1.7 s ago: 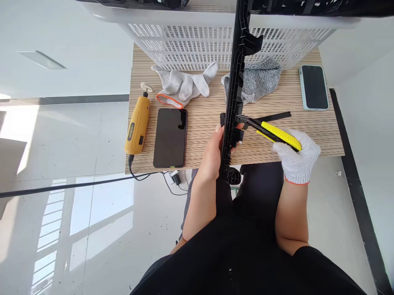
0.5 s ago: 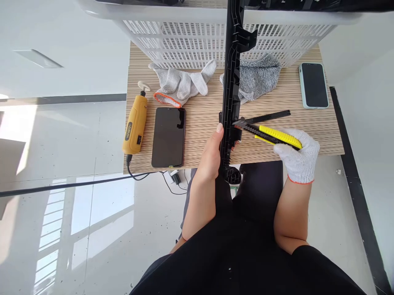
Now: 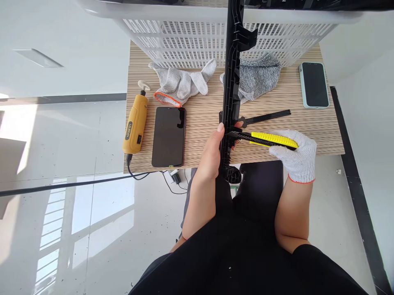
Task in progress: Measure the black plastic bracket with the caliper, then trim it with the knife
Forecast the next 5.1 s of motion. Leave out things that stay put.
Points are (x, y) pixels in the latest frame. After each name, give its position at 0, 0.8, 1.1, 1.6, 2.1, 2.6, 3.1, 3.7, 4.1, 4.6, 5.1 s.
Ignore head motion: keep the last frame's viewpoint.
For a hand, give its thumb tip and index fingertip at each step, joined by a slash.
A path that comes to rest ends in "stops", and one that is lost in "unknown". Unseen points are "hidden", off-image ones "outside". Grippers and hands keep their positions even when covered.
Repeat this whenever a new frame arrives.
yellow and black utility knife: (263, 138) (265, 135) (266, 134) (270, 128) (263, 139) (258, 141) (266, 130) (265, 134) (271, 125) (263, 132) (263, 132)
left hand: (221, 122)/(236, 118) (218, 120)/(237, 119) (219, 121)/(238, 119) (219, 121)/(238, 120) (218, 120)/(238, 120) (215, 120)/(240, 121) (215, 122)/(240, 121) (225, 122)/(243, 125) (229, 123)/(243, 126) (233, 126)/(243, 122) (233, 127)/(243, 123)

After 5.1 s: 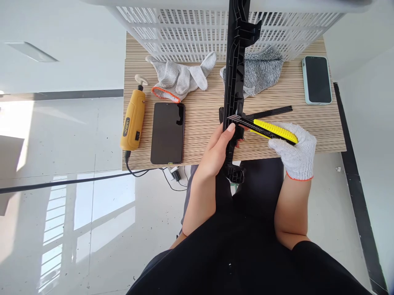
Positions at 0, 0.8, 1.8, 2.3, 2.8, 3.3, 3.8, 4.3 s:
long black plastic bracket: (235, 71) (235, 71) (238, 71) (238, 71) (237, 71) (237, 71) (239, 77) (226, 82)
yellow and black utility knife: (264, 129) (265, 127) (265, 123) (268, 122) (265, 126) (262, 129) (269, 123) (275, 122)
left hand: (234, 122)/(244, 119) (236, 128)/(244, 120) (236, 130)/(244, 127) (236, 130)/(244, 126) (237, 129)/(245, 126) (237, 128)/(245, 125) (236, 123)/(243, 127) (231, 119)/(239, 122)

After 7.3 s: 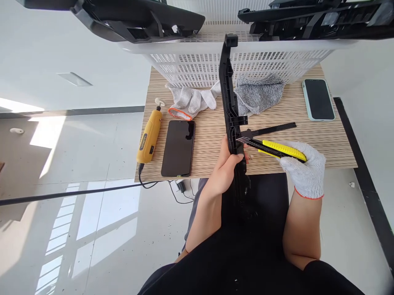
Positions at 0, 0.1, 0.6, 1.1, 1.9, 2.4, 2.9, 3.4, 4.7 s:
long black plastic bracket: (234, 130) (236, 131) (236, 124) (244, 118) (244, 119) (227, 115) (233, 119) (234, 119) (229, 121)
yellow and black utility knife: (272, 148) (268, 150) (273, 143) (271, 145) (272, 138) (250, 142) (261, 148) (257, 150) (252, 155)
left hand: (240, 154)/(244, 141) (241, 163)/(244, 139) (245, 153)/(247, 139) (247, 148)/(240, 128) (249, 154)/(240, 126) (239, 153)/(225, 121) (231, 140)/(228, 121) (232, 141)/(229, 122) (234, 144)/(220, 122)
right hand: (275, 158)/(279, 146) (274, 156)/(278, 145) (276, 154)/(282, 143) (275, 155)/(279, 142) (278, 150)/(279, 140) (248, 153)/(240, 146) (259, 142)/(250, 155) (254, 145)/(250, 158) (251, 148)/(242, 160)

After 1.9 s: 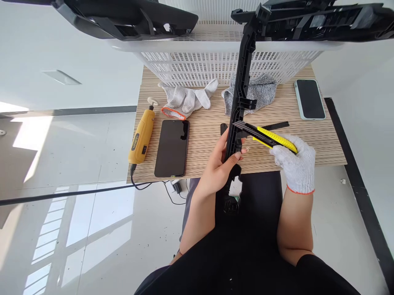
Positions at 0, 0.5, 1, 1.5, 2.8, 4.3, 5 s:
long black plastic bracket: (238, 118) (220, 115) (227, 118) (227, 118) (222, 120) (224, 121) (228, 123)
yellow and black utility knife: (266, 137) (243, 141) (254, 146) (251, 148) (246, 154) (264, 137) (251, 148)
left hand: (242, 153)/(234, 125) (233, 152)/(219, 120) (225, 138)/(222, 121) (225, 139)/(223, 121) (228, 143)/(214, 121) (223, 143)/(219, 123) (223, 141)/(222, 124)
right hand: (271, 148)/(272, 138) (241, 152)/(235, 145) (252, 140)/(244, 153) (247, 144)/(244, 157) (244, 146)/(236, 159) (256, 149)/(257, 127) (255, 150)/(250, 140)

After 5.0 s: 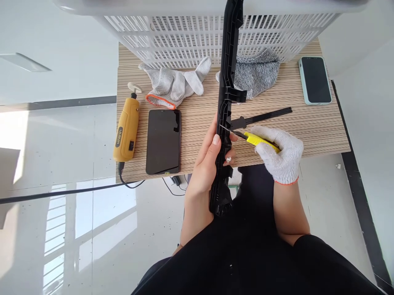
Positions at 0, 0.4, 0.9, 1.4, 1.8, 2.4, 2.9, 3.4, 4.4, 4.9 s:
left hand: (219, 133)/(218, 112) (222, 134)/(222, 112) (220, 133)/(220, 112) (223, 135)/(221, 111) (223, 134)/(223, 111) (224, 133)/(219, 113) (223, 131)/(227, 131) (236, 138)/(229, 134) (234, 139)/(225, 130) (234, 140)/(225, 129)
right hand: (256, 141)/(250, 130) (254, 140)/(252, 127) (248, 146)/(250, 126) (250, 145)/(249, 127) (249, 145)/(249, 125) (246, 144)/(248, 126) (242, 144)/(246, 128) stops

